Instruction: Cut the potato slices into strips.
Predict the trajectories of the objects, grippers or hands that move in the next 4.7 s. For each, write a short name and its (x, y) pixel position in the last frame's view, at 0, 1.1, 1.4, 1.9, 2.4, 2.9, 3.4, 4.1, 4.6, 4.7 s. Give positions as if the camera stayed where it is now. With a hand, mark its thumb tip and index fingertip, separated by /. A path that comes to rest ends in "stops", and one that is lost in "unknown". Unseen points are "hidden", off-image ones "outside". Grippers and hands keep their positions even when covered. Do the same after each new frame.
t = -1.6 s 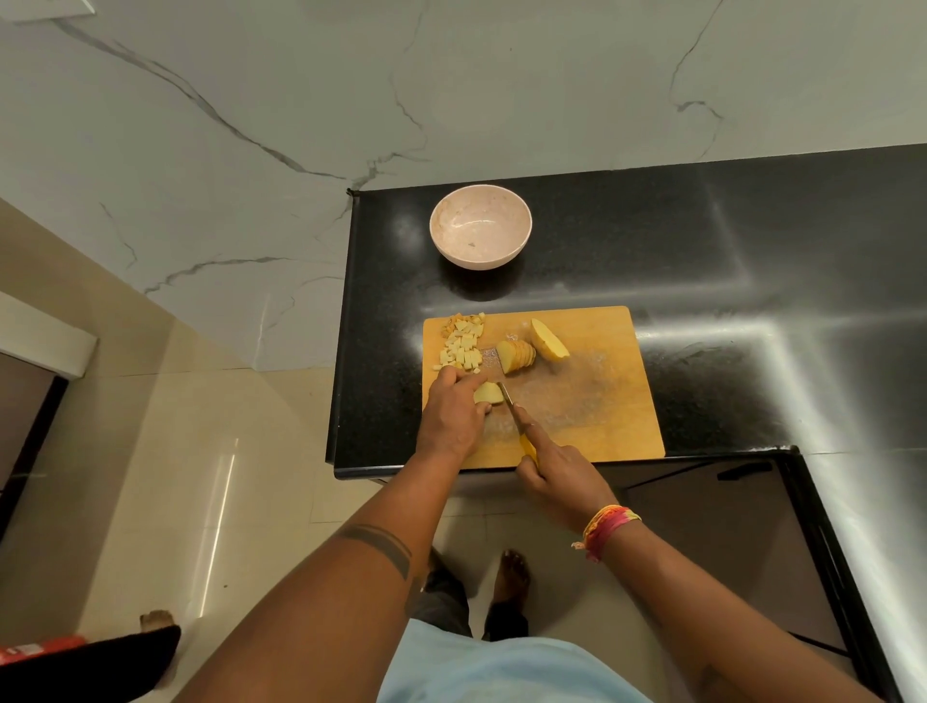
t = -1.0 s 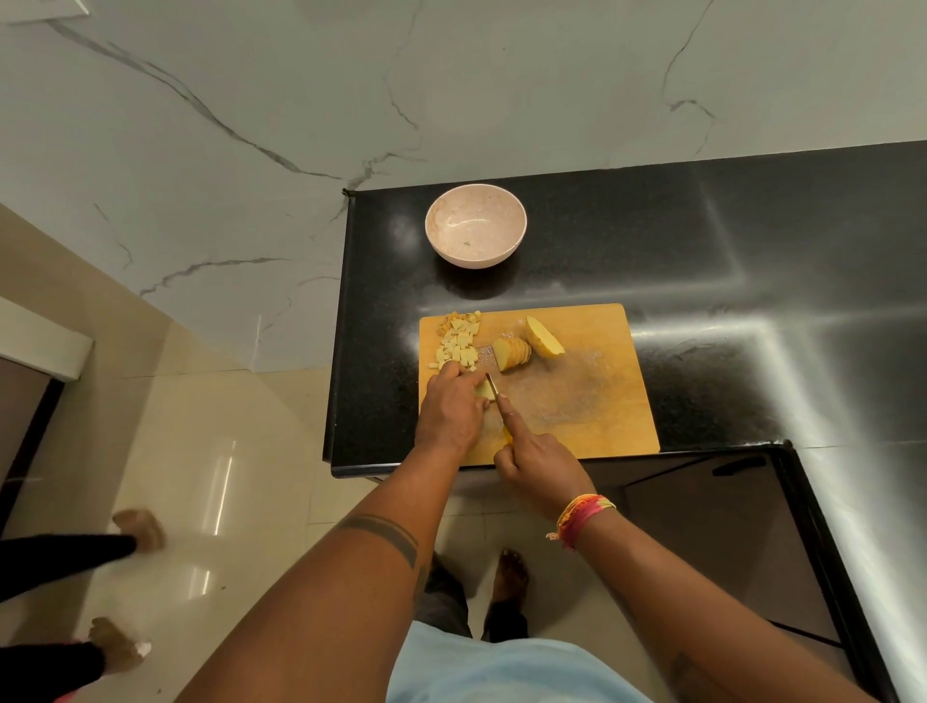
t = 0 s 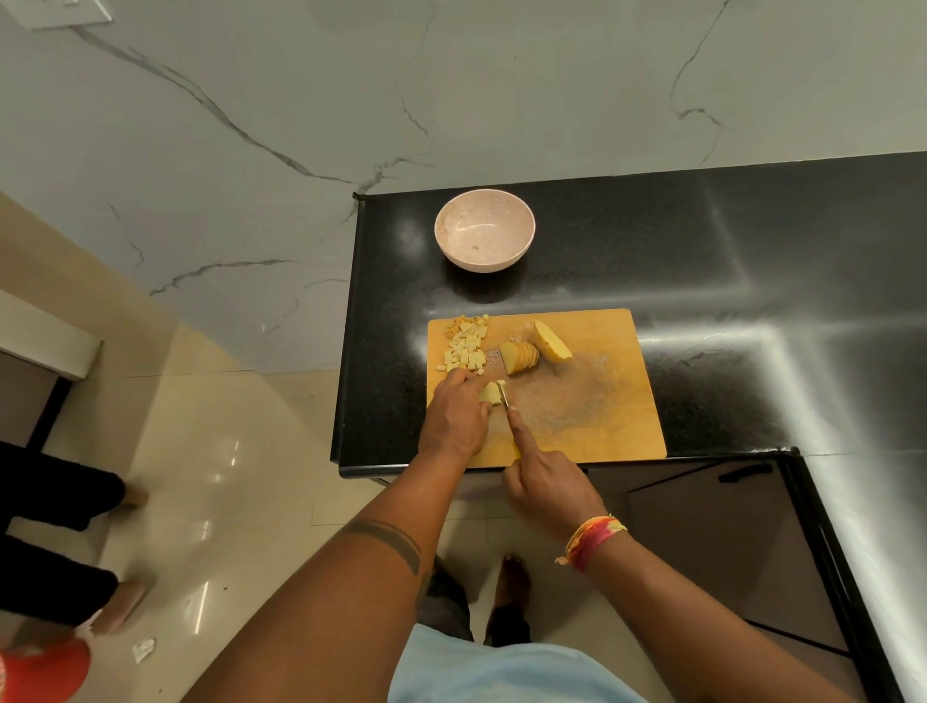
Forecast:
yellow-handled knife: (510, 417) (507, 429) (507, 425) (494, 405) (501, 427) (500, 416) (487, 407) (507, 435) (505, 412) (500, 406)
right hand: (513, 466)/(515, 402) (513, 483)/(514, 418) (515, 478)/(515, 410) (493, 445)/(495, 389) (505, 484)/(507, 419) (503, 466)/(504, 404) (486, 442)/(489, 390) (516, 484)/(516, 420) (500, 465)/(512, 404) (494, 455)/(505, 394)

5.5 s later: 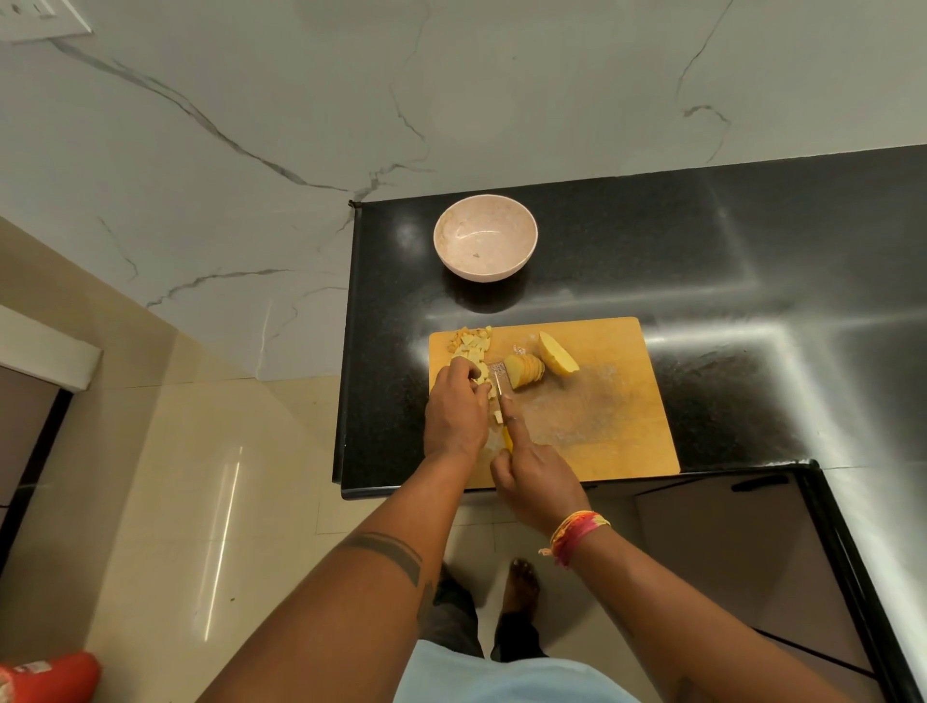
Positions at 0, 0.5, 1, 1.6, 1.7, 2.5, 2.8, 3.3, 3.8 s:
yellow-handled knife: (503, 410) (544, 405) (529, 401) (536, 398) (546, 408) (532, 448) (529, 435) (499, 424) (505, 421)
small stack of potato slices: hidden hidden (510, 367) (511, 363) (513, 368) (511, 396) (507, 388) (463, 415) (448, 402)
left hand: (485, 381)/(479, 372) (522, 377)/(514, 345) (515, 379)/(514, 352) (524, 374)/(522, 346) (528, 381)/(526, 352) (525, 401)/(510, 381) (503, 382)/(499, 376) (471, 408)/(470, 410) (466, 393)/(464, 394)
right hand: (504, 454)/(513, 392) (541, 449)/(552, 387) (529, 442)/(535, 380) (536, 444)/(544, 382) (542, 453)/(550, 388) (530, 484)/(534, 421) (534, 483)/(537, 421) (499, 471)/(506, 412) (503, 468)/(513, 406)

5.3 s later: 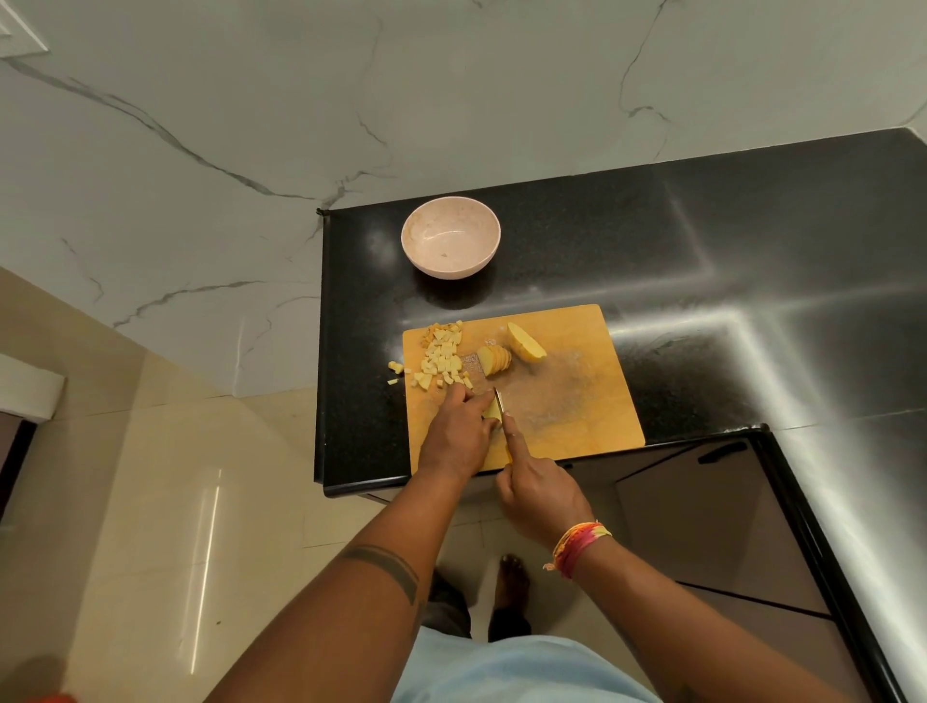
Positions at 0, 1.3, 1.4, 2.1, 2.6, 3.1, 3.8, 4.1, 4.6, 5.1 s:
yellow-handled knife: (504, 423) (499, 430) (495, 426) (506, 448) (488, 423) (501, 449) (529, 427) (519, 430) (509, 413) (515, 436)
right hand: (506, 468)/(513, 409) (499, 478)/(509, 416) (494, 468)/(505, 411) (509, 511)/(515, 441) (491, 467)/(498, 410) (508, 510)/(511, 440) (532, 472)/(537, 411) (524, 473)/(529, 410) (511, 458)/(515, 399) (521, 497)/(527, 430)

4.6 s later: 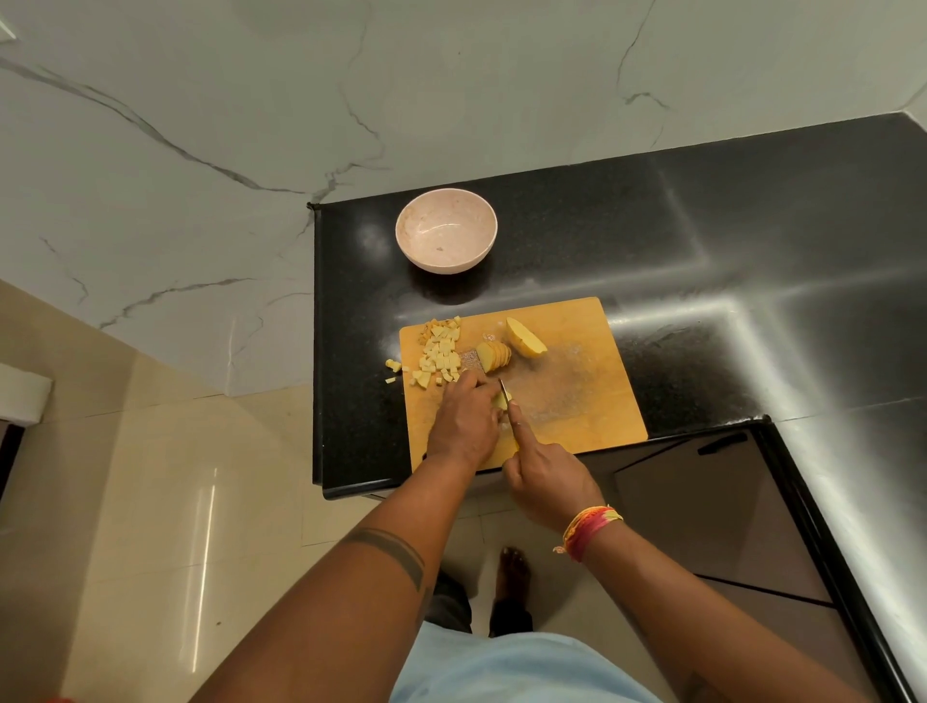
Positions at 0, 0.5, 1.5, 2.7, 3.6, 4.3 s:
yellow-handled knife: (511, 410) (518, 434) (507, 422) (500, 421) (491, 414) (528, 429)
right hand: (514, 456)/(517, 396) (525, 495)/(529, 427) (509, 477)/(517, 414) (503, 477)/(508, 413) (494, 462)/(500, 404) (526, 486)/(540, 418)

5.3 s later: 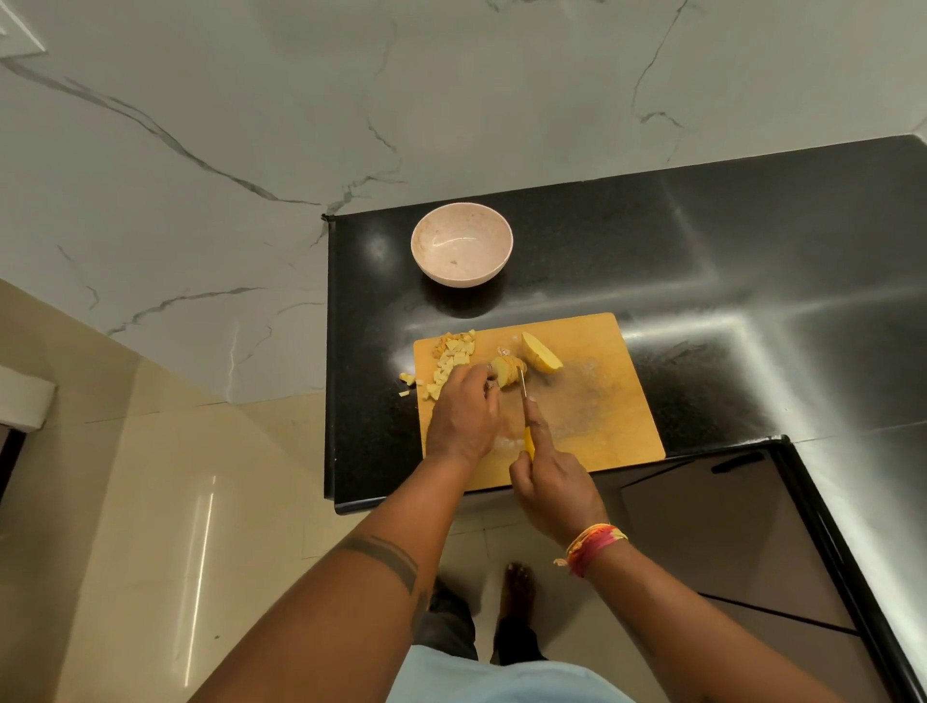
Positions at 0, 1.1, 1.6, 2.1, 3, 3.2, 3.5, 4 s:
yellow-handled knife: (526, 410) (491, 422) (500, 417) (498, 401) (489, 387) (494, 391) (494, 386) (503, 384)
pile of diced potato: (450, 358) (450, 358) (450, 358) (453, 350) (462, 344) (461, 342) (459, 340) (456, 350)
left hand: (496, 384)/(497, 368) (472, 401)/(459, 378) (483, 423)/(468, 381) (476, 375)/(473, 368) (465, 336)/(470, 339) (484, 330)/(486, 319) (482, 345)/(484, 343) (487, 365)/(487, 347)
right hand: (523, 459)/(536, 397) (486, 470)/(495, 409) (498, 464)/(507, 404) (494, 438)/(501, 381) (484, 425)/(493, 369) (489, 423)/(498, 370) (488, 424)/(498, 368) (501, 420)/(510, 363)

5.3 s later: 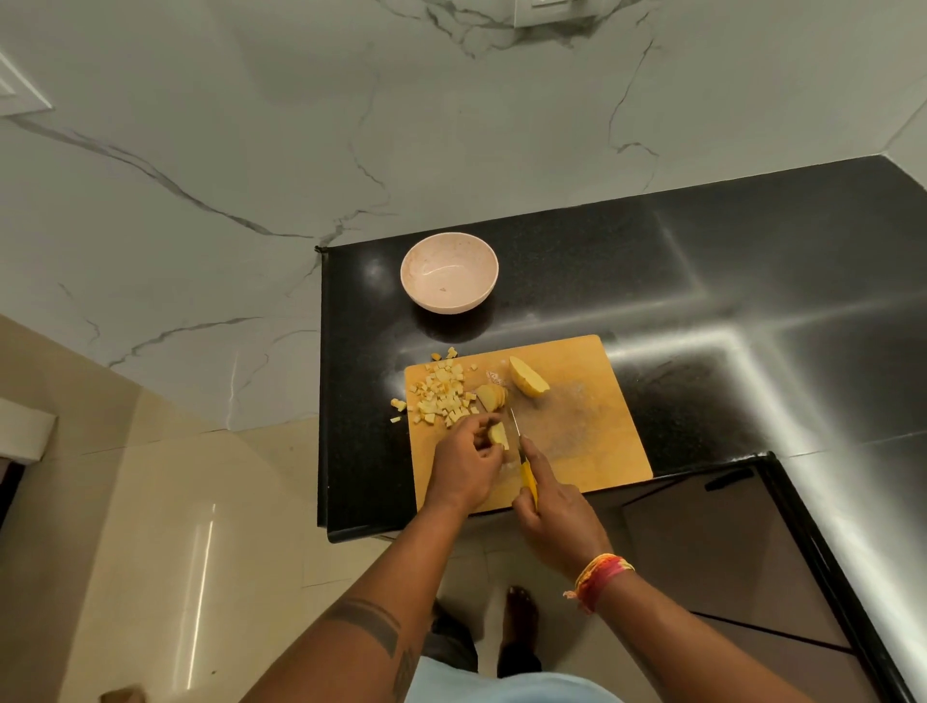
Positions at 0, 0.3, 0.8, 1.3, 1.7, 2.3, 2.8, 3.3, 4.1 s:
yellow-handled knife: (523, 457) (525, 477) (512, 452) (508, 448) (517, 472) (518, 474) (506, 463) (518, 487) (512, 490)
left hand: (498, 445)/(500, 416) (496, 458)/(501, 423) (497, 456)/(502, 430) (495, 455)/(502, 433) (498, 449)/(499, 428) (493, 452)/(496, 444) (492, 451)/(495, 438) (491, 451)/(493, 445) (491, 453)/(493, 449)
right hand: (522, 494)/(524, 433) (526, 520)/(529, 450) (517, 501)/(519, 437) (515, 499)/(516, 437) (527, 531)/(528, 461) (524, 527)/(526, 458) (511, 512)/(515, 448) (527, 544)/(526, 473) (525, 549)/(521, 477)

